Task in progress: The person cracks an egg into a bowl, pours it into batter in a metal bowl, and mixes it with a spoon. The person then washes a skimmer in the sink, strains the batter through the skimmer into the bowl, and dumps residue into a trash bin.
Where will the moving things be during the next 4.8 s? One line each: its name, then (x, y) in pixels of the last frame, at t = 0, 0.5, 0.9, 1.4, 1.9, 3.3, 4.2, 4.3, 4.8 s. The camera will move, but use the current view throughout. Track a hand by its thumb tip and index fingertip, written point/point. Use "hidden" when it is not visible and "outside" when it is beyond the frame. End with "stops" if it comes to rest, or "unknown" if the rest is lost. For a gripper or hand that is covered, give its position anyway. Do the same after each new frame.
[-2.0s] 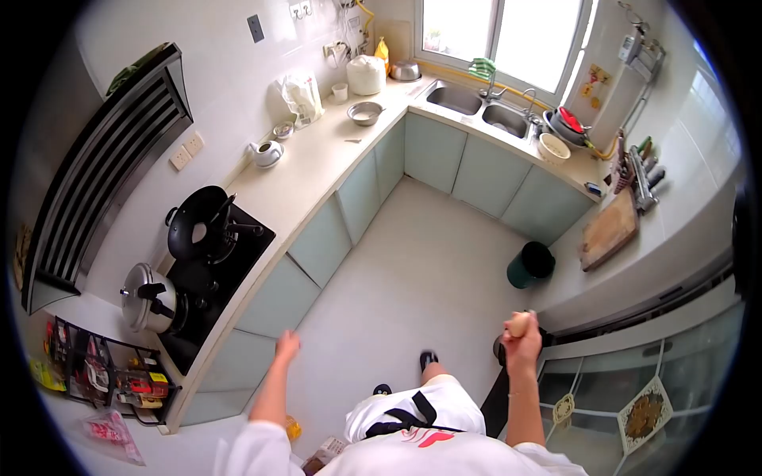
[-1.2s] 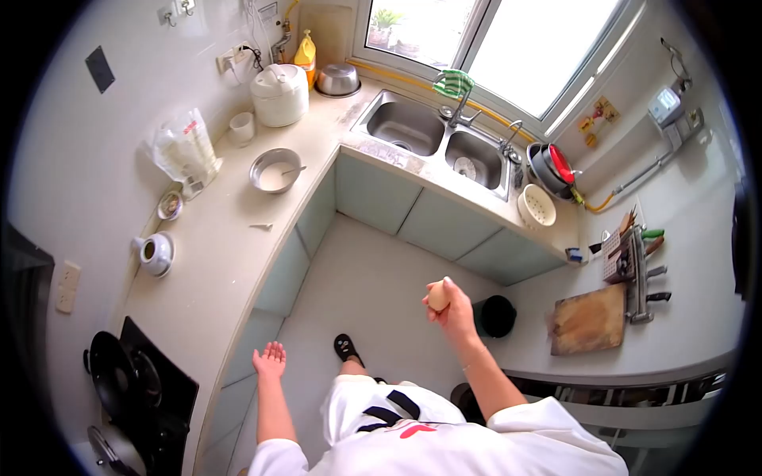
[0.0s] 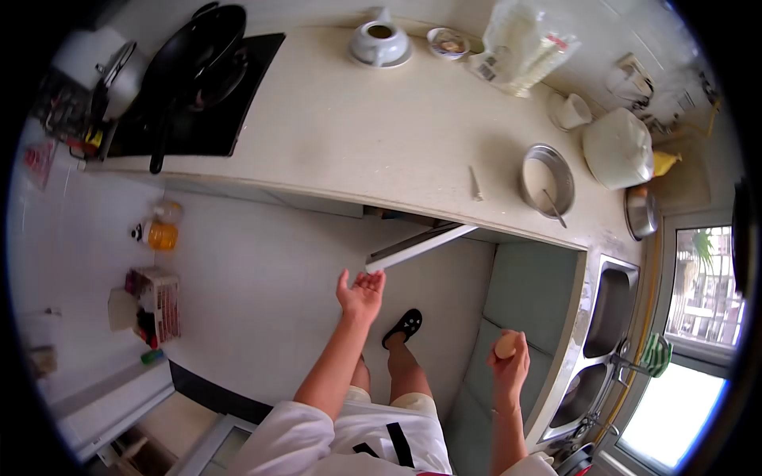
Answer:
brown egg (shell): (506, 345) (426, 279) (427, 285) (425, 281) (428, 278) (569, 357) (686, 344) (685, 338) (705, 325)
small white ceramic bowl: hidden hidden hidden hidden hidden (457, 286) (670, 313) stops
pale green cabinet door: (419, 245) (550, 260) stops
pale green cabinet door: (310, 203) (310, 203) (315, 217) (386, 225) stops
left hand: (347, 267)/(364, 272) (371, 239)/(376, 227) (347, 247)/(351, 233) (367, 232)/(355, 225) (405, 172)/(398, 167) (435, 320)/(445, 299) (667, 317)/(662, 307) (668, 316)/(663, 307) (672, 311)/(666, 299)
right hand: (529, 335)/(510, 334) (422, 277)/(430, 268) (424, 284)/(430, 276) (420, 280)/(429, 271) (416, 280)/(432, 268) (587, 357)/(575, 346) (683, 340)/(693, 338) (683, 335)/(691, 333) (711, 323)/(703, 319)

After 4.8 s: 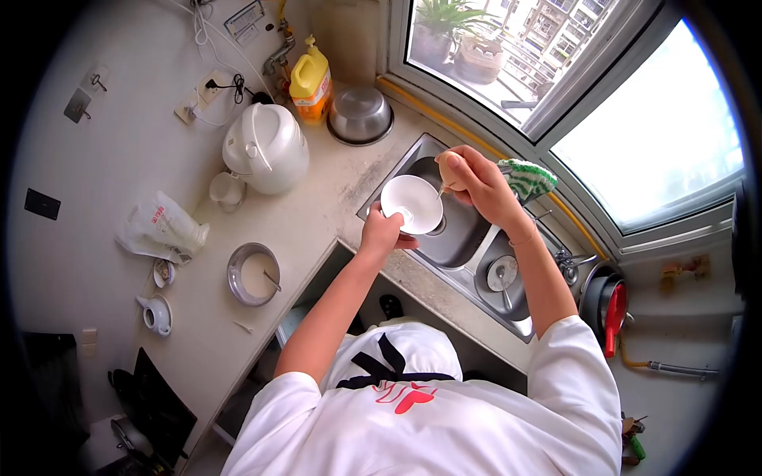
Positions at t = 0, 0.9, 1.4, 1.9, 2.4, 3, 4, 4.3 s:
brown egg (shell): (451, 169) (298, 205) (288, 216) (282, 214) (286, 214) (290, 217) (280, 199) (285, 201)
small white ceramic bowl: (411, 205) (321, 229) (305, 234) stops
left hand: (399, 221)/(395, 206) (317, 244)/(311, 237) (302, 250)/(287, 243) (285, 227)/(277, 207) (286, 226)/(281, 205) (286, 226)/(283, 207) (267, 220)/(259, 197) (266, 225)/(255, 204)
right hand: (451, 159)/(443, 166) (289, 208)/(300, 203) (281, 221)/(288, 210) (282, 220)/(287, 211) (291, 220)/(286, 211) (297, 223)/(291, 214) (293, 205)/(277, 191) (296, 209)/(282, 191)

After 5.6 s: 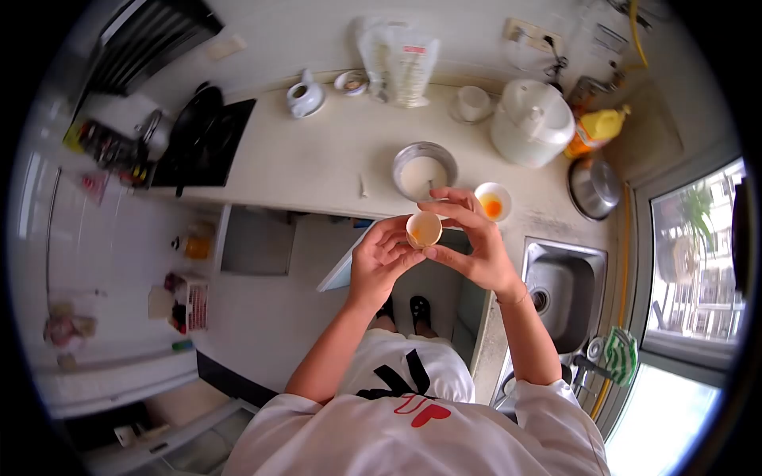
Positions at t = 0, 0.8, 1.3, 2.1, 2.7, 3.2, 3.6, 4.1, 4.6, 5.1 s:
brown egg (shell): (424, 228) (255, 444) (267, 433) hidden hidden hidden hidden hidden hidden hidden
pale green cabinet door: (342, 268) (342, 268) (342, 268) (365, 257) (327, 224) hidden hidden hidden hidden hidden
chrome faucet lever: (582, 384) (582, 384) (582, 384) (582, 384) (582, 384) (582, 384) (579, 394) (609, 389) (609, 389) (586, 380)
left hand: (422, 253)/(412, 221) (258, 448)/(255, 447) (269, 435)/(271, 436) (239, 350)/(237, 351) (255, 226)/(255, 219) (425, 249)/(435, 236) (568, 310)/(575, 304) (602, 316)/(598, 320) (607, 316)/(602, 324) (578, 341)/(574, 339)
right hand: (427, 257)/(426, 209) (199, 400)/(199, 384) (257, 337)/(260, 325) (355, 277)/(357, 276) (361, 249)/(364, 246) (564, 379)/(575, 373) (579, 398)/(591, 392) (613, 329)/(614, 326) (592, 338)/(607, 327) (593, 375)/(588, 392)

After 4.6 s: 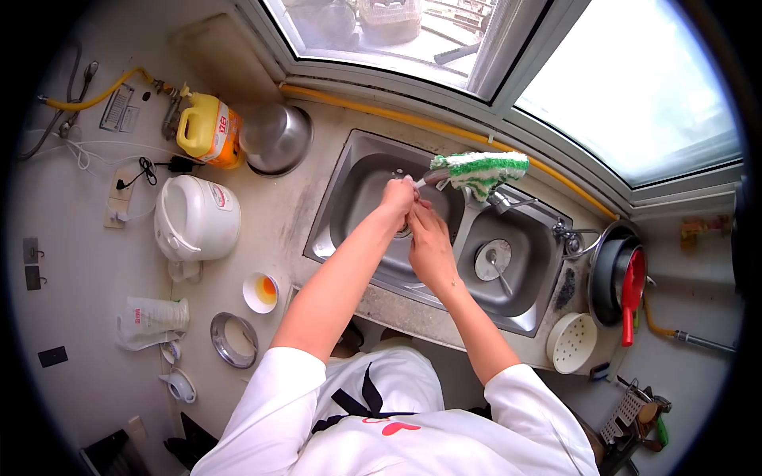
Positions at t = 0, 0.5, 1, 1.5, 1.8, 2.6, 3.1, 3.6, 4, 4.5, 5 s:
small white ceramic bowl: (261, 293) (261, 293) (261, 293) (262, 291) (260, 293) (132, 437) (145, 437) (142, 436) (163, 414) (217, 391) (216, 388)
left hand: (411, 176)/(418, 187) (427, 235)/(425, 236) (384, 271)/(381, 271) (254, 378)/(256, 379) (246, 395)/(243, 392) unknown
right hand: (420, 231)/(410, 205) (501, 189)/(526, 189) (445, 257)/(461, 237) (276, 290)/(287, 286) (270, 291)/(278, 290) (140, 456)/(154, 443) outside/(171, 460) outside/(158, 445) (172, 424)/(173, 409) (227, 387)/(234, 389) (229, 368)/(228, 359)

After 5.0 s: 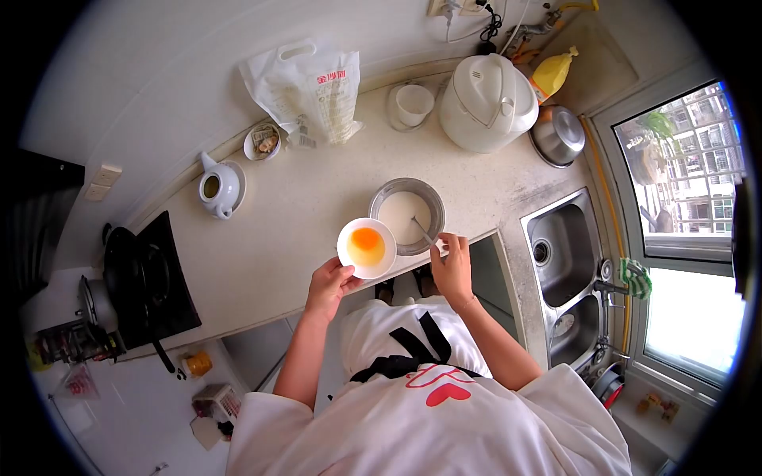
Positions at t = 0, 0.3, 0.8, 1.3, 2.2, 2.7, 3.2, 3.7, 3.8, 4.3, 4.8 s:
small white ceramic bowl: (367, 248) (359, 235) (378, 222) (403, 216) (406, 205) (393, 210) (319, 225) (315, 220) stops
metal spoon: (425, 234) (422, 233) (424, 226) (432, 231) (426, 229) (427, 232) (420, 237) (421, 226) (427, 213) (425, 219) (420, 218)
left hand: (350, 265)/(354, 257) (342, 251)/(350, 247) (363, 235)/(356, 223) (391, 232)/(377, 198) (391, 225)/(389, 190) (382, 230)/(362, 203) (325, 241)/(317, 229) (318, 248)/(311, 243) (313, 266)/(302, 264) (313, 308)/(308, 304) (394, 250)/(397, 257)
right hand: (435, 247)/(442, 238) (433, 245)/(444, 239) (442, 232)/(445, 237) (461, 243)/(461, 249) (460, 249)/(459, 245) (460, 251)/(459, 245) (447, 244)/(445, 238) (436, 222)/(440, 224) (437, 220)/(440, 222) (433, 215)/(437, 218) (431, 218)/(435, 222)

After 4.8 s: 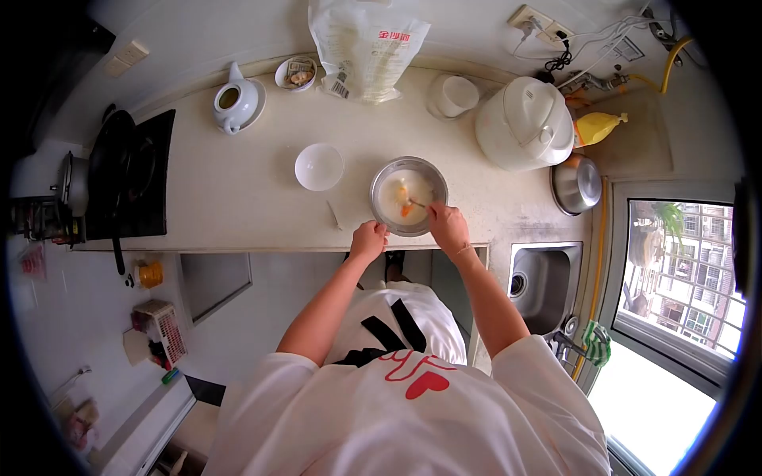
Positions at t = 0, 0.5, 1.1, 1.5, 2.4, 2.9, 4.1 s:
metal bowl of batter: (408, 196) (408, 196) (407, 202) (417, 206) (429, 207) (431, 209) (429, 200)
metal spoon: (419, 205) (425, 202) (421, 207) (447, 220) (458, 237) (451, 225) (457, 209)
left hand: (385, 224)/(385, 233) (383, 225)/(382, 231) (386, 219)/(386, 213) (390, 225)/(395, 219) (402, 232)/(409, 226) (402, 232)/(412, 227) (398, 220)/(404, 214)
right hand: (434, 207)/(436, 212) (441, 216)/(442, 219) (444, 212)/(444, 217) (472, 223)/(471, 227) (484, 234)/(483, 235) (484, 232)/(483, 231) (480, 221)/(480, 222)

